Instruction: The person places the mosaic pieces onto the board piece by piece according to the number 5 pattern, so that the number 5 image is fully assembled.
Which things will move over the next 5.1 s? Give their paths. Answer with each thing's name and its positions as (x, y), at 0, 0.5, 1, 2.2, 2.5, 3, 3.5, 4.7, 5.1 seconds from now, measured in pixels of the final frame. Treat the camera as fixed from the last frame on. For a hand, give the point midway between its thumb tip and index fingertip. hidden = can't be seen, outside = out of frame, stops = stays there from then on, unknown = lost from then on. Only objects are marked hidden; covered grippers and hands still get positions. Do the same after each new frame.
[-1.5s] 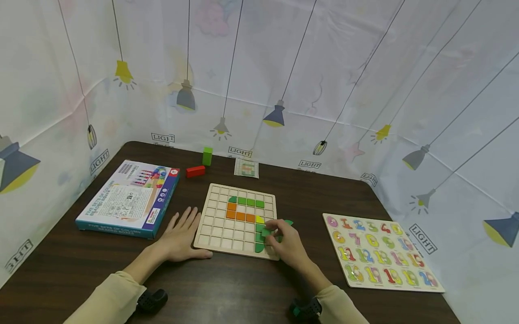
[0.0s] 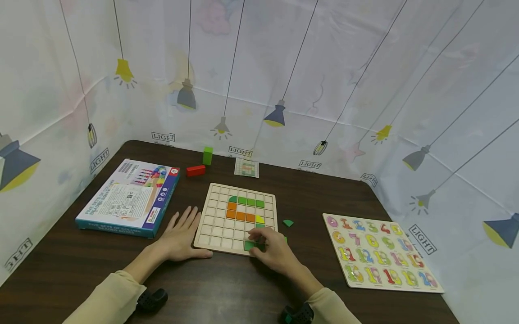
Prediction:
green square tile: (284, 254) (284, 254) (284, 254) (283, 252) (279, 249) (259, 244) (246, 242) (238, 243) (238, 243)
right hand: (259, 238) (275, 239) (286, 244) (292, 246) (288, 242) (268, 238) (255, 237) (247, 238) (248, 238)

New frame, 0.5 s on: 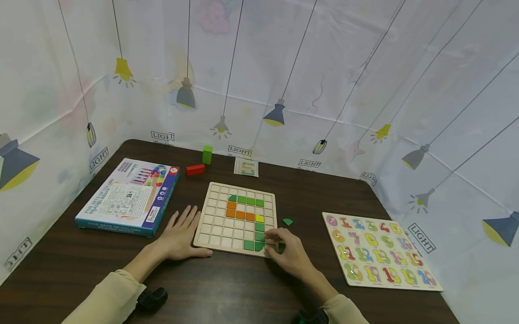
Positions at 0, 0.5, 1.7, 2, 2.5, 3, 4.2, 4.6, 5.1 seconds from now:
green square tile: (284, 253) (284, 253) (283, 251) (279, 247) (258, 242) (245, 241) (238, 242) stops
right hand: (274, 238) (286, 243) (292, 245) (288, 241) (268, 237) (255, 236) (247, 237) stops

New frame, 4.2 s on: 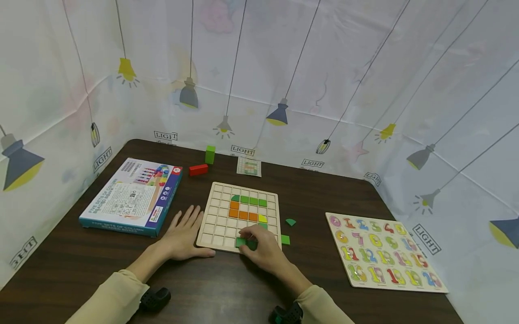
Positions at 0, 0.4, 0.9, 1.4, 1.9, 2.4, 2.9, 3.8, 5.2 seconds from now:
green quarter-circle tile: (290, 222) (290, 222) (290, 222) (290, 222) (290, 222) (291, 221) (291, 221) (292, 226) (261, 226)
right hand: (250, 238) (250, 238) (251, 238) (268, 228) (280, 226) (293, 224) (299, 217) (298, 225) (268, 221)

